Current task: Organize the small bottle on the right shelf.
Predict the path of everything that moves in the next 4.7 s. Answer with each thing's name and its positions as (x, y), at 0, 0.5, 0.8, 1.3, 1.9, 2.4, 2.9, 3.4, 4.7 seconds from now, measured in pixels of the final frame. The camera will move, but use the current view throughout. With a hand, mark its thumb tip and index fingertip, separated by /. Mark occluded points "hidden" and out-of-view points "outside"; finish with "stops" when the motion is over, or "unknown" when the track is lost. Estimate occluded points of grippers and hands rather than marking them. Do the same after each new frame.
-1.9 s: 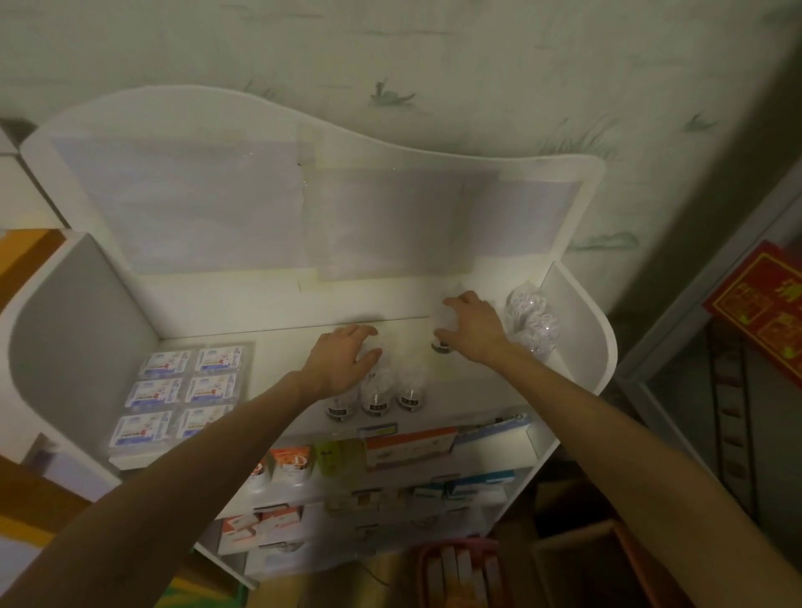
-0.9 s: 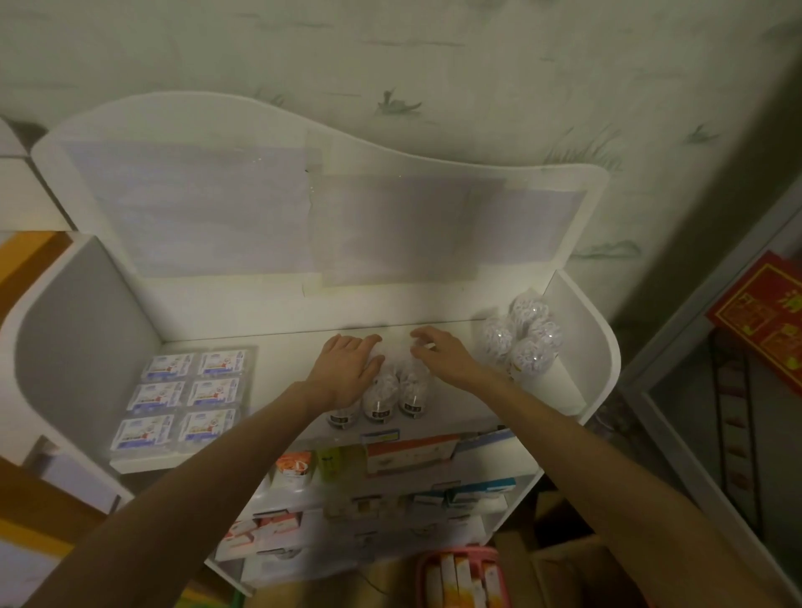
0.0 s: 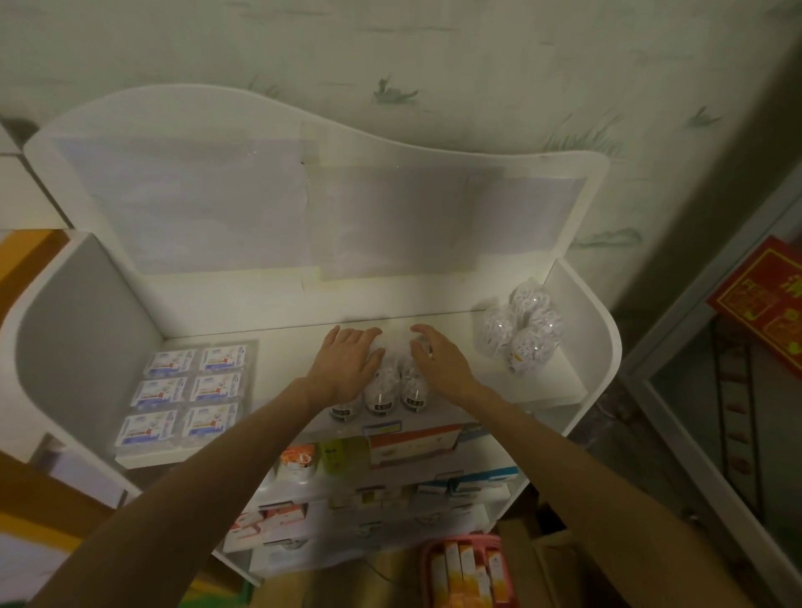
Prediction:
small clear plastic-wrapped bottle: (528, 350) (528, 350) (528, 350) (528, 350) (524, 355) (520, 358) (530, 369) (521, 365) (514, 365)
left hand: (380, 347)/(379, 330) (373, 334)/(373, 320) (384, 332)/(385, 324) (455, 351)/(460, 331) (487, 339)/(481, 321) (494, 328)/(482, 307) (506, 318)/(485, 296) (503, 322)/(487, 299) (526, 311)/(528, 282)
right hand: (413, 341)/(412, 328) (415, 339)/(419, 328) (437, 340)/(440, 328) (532, 353)/(560, 333) (520, 359)/(531, 332) (520, 358)/(524, 329) (536, 375)/(532, 340) (528, 368)/(527, 334) (564, 331)/(552, 297)

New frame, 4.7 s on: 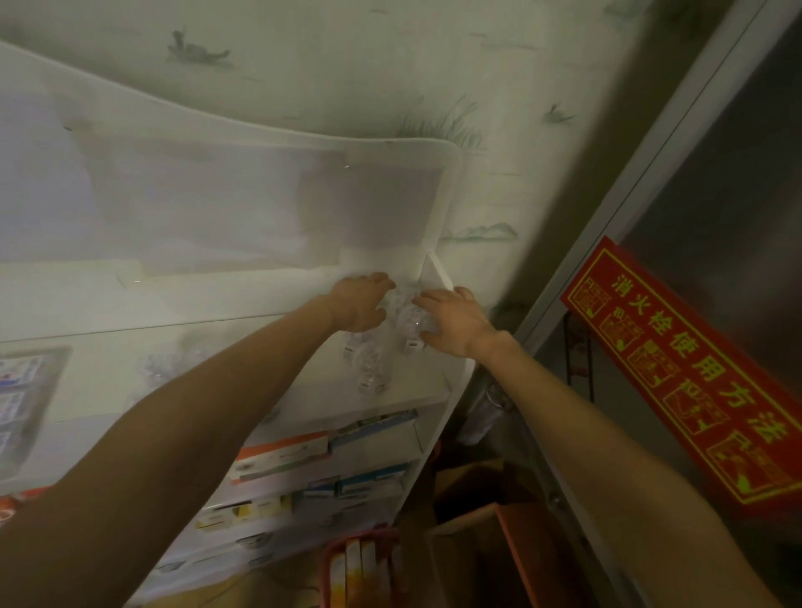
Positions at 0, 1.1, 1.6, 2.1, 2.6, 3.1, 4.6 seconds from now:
small clear plastic-wrapped bottle: (371, 370) (371, 370) (371, 370) (371, 370) (371, 370) (371, 370) (389, 366)
small clear plastic-wrapped bottle: (358, 342) (358, 342) (358, 342) (358, 342) (358, 342) (358, 342) (385, 338)
small clear plastic-wrapped bottle: (414, 327) (425, 350) (427, 354) (428, 358) stops
small clear plastic-wrapped bottle: (397, 305) (408, 305) (406, 317) (399, 322) (414, 334) stops
left hand: (385, 310)/(392, 279) (408, 304)/(406, 275) (420, 309)/(414, 281) (415, 308)/(411, 285) (428, 312)/(423, 290) (425, 320)/(415, 298) (397, 382)/(386, 303)
right hand: (422, 331)/(414, 295) (432, 346)/(429, 319) (424, 356)/(431, 326) (425, 360)/(428, 328) (427, 362)/(428, 328) (432, 365)/(432, 327) (425, 373)/(428, 313)

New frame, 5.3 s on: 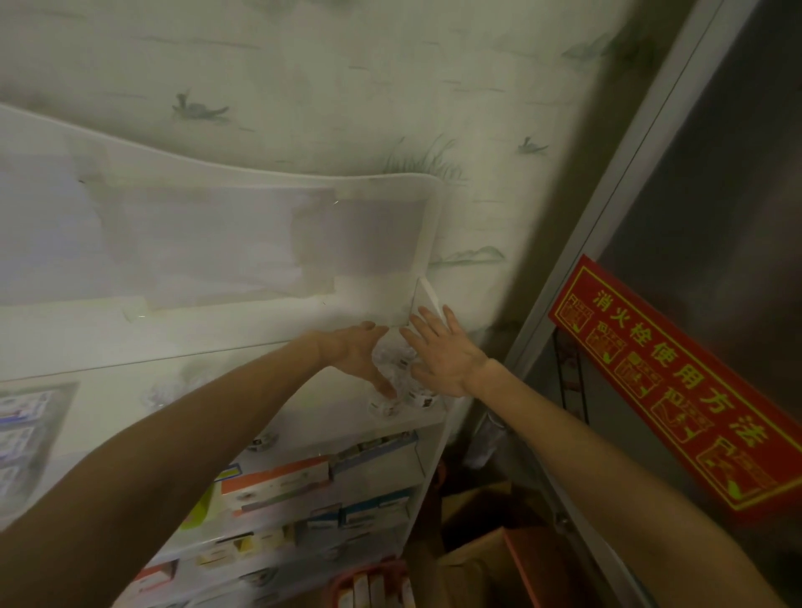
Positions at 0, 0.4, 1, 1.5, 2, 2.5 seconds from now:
left hand: (397, 394)/(397, 332) (394, 393)/(391, 328) (398, 394)/(387, 324) (398, 401)/(389, 329) (364, 350)/(353, 314) (227, 346)/(215, 331)
right hand: (409, 365)/(405, 324) (417, 365)/(412, 330) (419, 366)/(415, 331) (420, 367)/(417, 332) (404, 335)/(402, 306) (291, 344)/(286, 321)

